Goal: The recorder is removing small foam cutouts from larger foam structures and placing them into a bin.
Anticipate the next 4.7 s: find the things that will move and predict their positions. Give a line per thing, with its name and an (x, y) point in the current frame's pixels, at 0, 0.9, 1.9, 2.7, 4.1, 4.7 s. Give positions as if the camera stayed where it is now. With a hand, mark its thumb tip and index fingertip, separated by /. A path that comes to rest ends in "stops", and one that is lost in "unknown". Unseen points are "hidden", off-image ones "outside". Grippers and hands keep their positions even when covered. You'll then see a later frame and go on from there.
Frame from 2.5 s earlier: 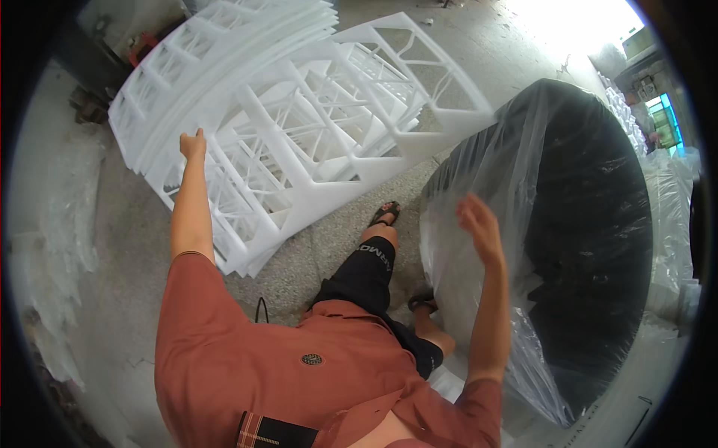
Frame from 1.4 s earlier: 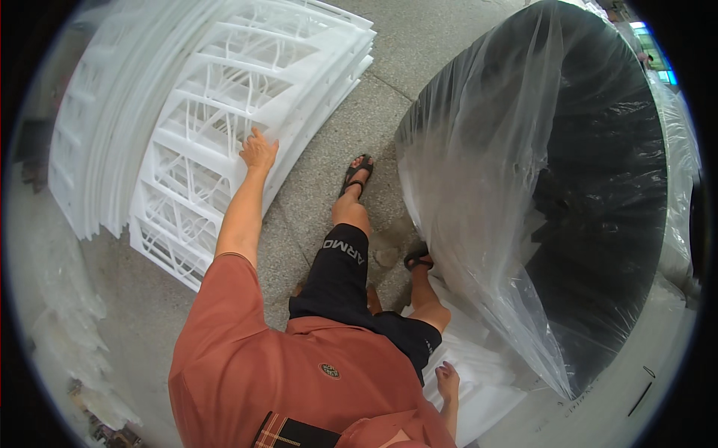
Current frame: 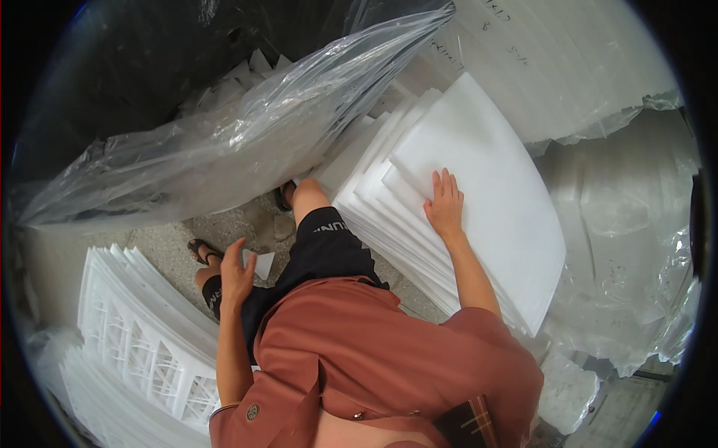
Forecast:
die-cut white foam sheets: (482, 196) (474, 195) (166, 201) (134, 251) (141, 241) (150, 236)
bunch of triangular foam cutouts: hidden hidden hidden hidden (155, 207) (145, 292)
left hand: (250, 253)/(240, 238) (372, 198)/(382, 158) (213, 401)/(195, 382) (190, 407)/(168, 393) (191, 324)/(162, 303) (101, 306)/(99, 301)
right hand: (427, 199)/(434, 173) (476, 270)/(425, 257) (243, 195)/(242, 197) (218, 169)/(217, 178) (186, 220)/(170, 181) (169, 295)/(144, 273)

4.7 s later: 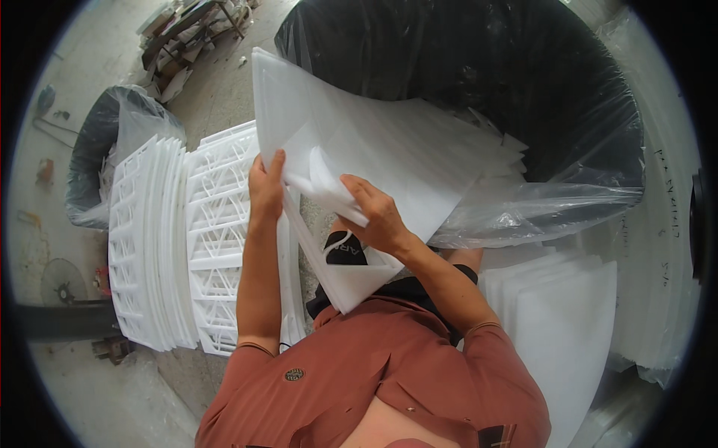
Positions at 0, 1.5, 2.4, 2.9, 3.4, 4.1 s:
die-cut white foam sheets: (370, 162) (373, 174) (340, 174) (369, 171) (340, 177) (306, 176)
bunch of triangular foam cutouts: (331, 185) (383, 71) hidden hidden hidden hidden
bunch of triangular foam cutouts: hidden hidden (341, 227) (355, 226) (460, 170) (302, 195)
left hand: (276, 151)/(271, 147) (282, 146)/(297, 129) (308, 230)/(288, 229) (318, 241)/(318, 223) (331, 241)/(326, 215) (335, 213)/(309, 187)
right hand: (343, 207)/(348, 176) (406, 75)/(408, 67) (359, 247)/(350, 225) (331, 261)/(352, 204) (456, 170)/(455, 168) (328, 233)/(325, 202)

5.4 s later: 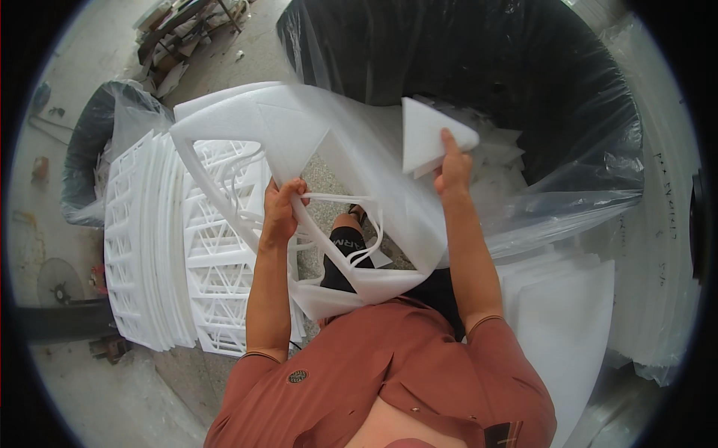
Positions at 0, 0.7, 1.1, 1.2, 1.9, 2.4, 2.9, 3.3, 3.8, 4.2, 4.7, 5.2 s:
die-cut white foam sheets: (342, 168) (353, 182) (320, 176) (303, 188) (319, 190) (326, 183) (314, 183) (305, 173) (307, 165) (293, 157) (301, 170) (310, 174)
bunch of triangular foam cutouts: (432, 134) (403, 101) (487, 129) (470, 157) hidden hidden hidden hidden hidden hidden hidden hidden
bunch of triangular foam cutouts: hidden hidden hidden hidden (358, 250) (375, 224) (380, 197) (331, 215) (466, 135) (358, 167) (429, 130) (336, 120)
left hand: (296, 176)/(298, 174) (314, 205)/(319, 175) (206, 179)/(217, 162) (178, 173)/(193, 161) (344, 264)/(325, 261) (351, 239)/(357, 235) (356, 268)/(347, 232) (332, 266)/(328, 244) (302, 171)/(296, 166) (330, 175)/(327, 148) (295, 173)/(298, 168) (311, 195)/(332, 175)
right hand: (435, 129)/(431, 133) (402, 131)/(407, 107) (468, 130)/(473, 121) (414, 210)/(424, 152) (355, 290)/(357, 233) (368, 247)/(383, 205) (377, 237)/(391, 193) (342, 238)/(341, 203) (473, 157)/(457, 153) (344, 197)/(361, 144) (434, 131)/(435, 127) (339, 154)/(350, 109)

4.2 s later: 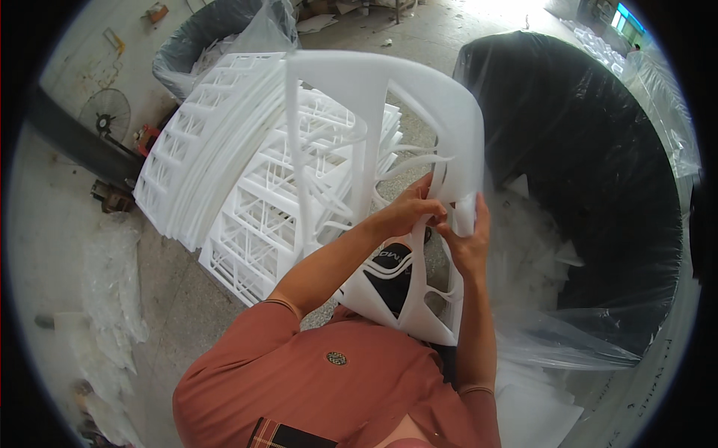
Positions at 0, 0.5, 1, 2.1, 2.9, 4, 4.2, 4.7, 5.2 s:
die-cut white foam sheets: (421, 168) (420, 183) (427, 192) (410, 204) (425, 202) (423, 194) (420, 188) (451, 167) (449, 175)
bunch of triangular foam cutouts: (462, 213) (526, 220) (474, 166) hidden hidden hidden hidden hidden hidden
bunch of triangular foam cutouts: hidden hidden hidden (419, 265) (457, 273) (416, 237) (476, 237) (469, 195) (467, 200)
left hand: (444, 205)/(452, 181) (416, 182)/(417, 179) (420, 210)/(439, 204) (375, 257)/(370, 236) (413, 260)/(415, 256) (400, 181)/(387, 164) (401, 176)/(400, 174) (431, 188)/(435, 162) (431, 191)/(442, 188)
right hand: (438, 228)/(475, 196) (530, 223)/(530, 220) (460, 193)/(488, 165) (424, 292)/(426, 267) (452, 280)/(466, 268) (417, 260)/(436, 233) (473, 263)/(482, 247) (422, 219)/(490, 180) (438, 209)/(478, 181)

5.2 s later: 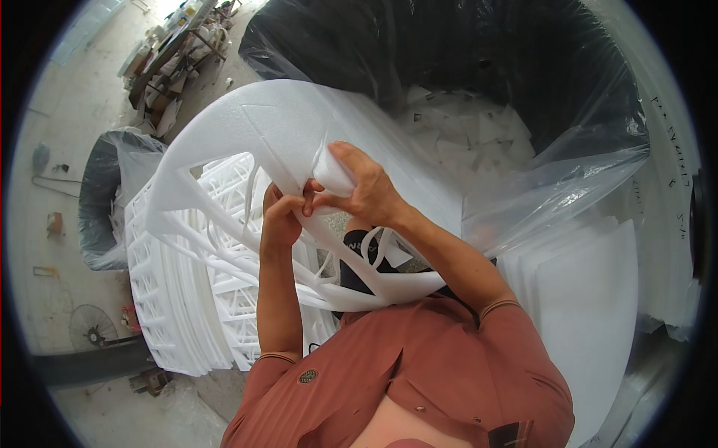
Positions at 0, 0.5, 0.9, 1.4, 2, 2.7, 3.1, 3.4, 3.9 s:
die-cut white foam sheets: (303, 168) (306, 172) (310, 186) (309, 194) (329, 193) (317, 192) (345, 162) (352, 155) (353, 177)
bunch of triangular foam cutouts: (334, 170) (415, 97) (363, 82) (491, 180) hidden hidden hidden hidden hidden
left hand: (301, 193)/(308, 182) (288, 175)/(292, 173) (308, 195)/(315, 170) (198, 159)/(212, 155) (200, 140)/(215, 133) (189, 173)/(204, 173) (264, 190)/(239, 185) (351, 208)/(343, 199) (377, 216)/(370, 212)
right hand: (316, 202)/(334, 145) (408, 105)/(411, 94) (368, 113)/(377, 79) (419, 269)/(423, 204) (479, 109)/(461, 88) (444, 151)/(422, 132) (457, 140)/(435, 125) (441, 126)/(419, 111) (429, 245)/(419, 217)

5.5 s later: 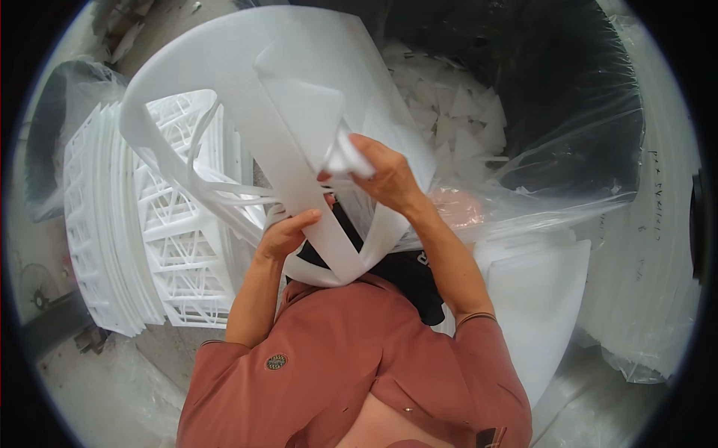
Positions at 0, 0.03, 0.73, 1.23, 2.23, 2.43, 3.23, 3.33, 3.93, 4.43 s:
die-cut white foam sheets: (286, 129) (287, 128) (284, 120) (287, 110) (299, 112) (305, 105) (310, 123) (311, 115) (283, 140) (286, 139)
bunch of triangular foam cutouts: hidden hidden (320, 108) (327, 110) (488, 74) (353, 47) (398, 57) (433, 55) hidden hidden
left hand: (316, 214)/(319, 182) (315, 210)/(317, 178) (287, 236)/(284, 218) (252, 87)/(256, 76) (266, 94)/(284, 81) (279, 121)/(312, 97) (254, 90)/(288, 74) (229, 89)/(262, 72) (183, 138)/(195, 135) (295, 161)/(279, 150)
right hand: (349, 170)/(359, 129) (362, 160)/(367, 127) (309, 131)/(311, 130) (307, 153)/(366, 86) (459, 72)/(471, 63) (304, 98)/(372, 17) (400, 78)/(417, 48) (445, 74)/(460, 52) (398, 155)/(391, 157) (399, 186)/(395, 175)

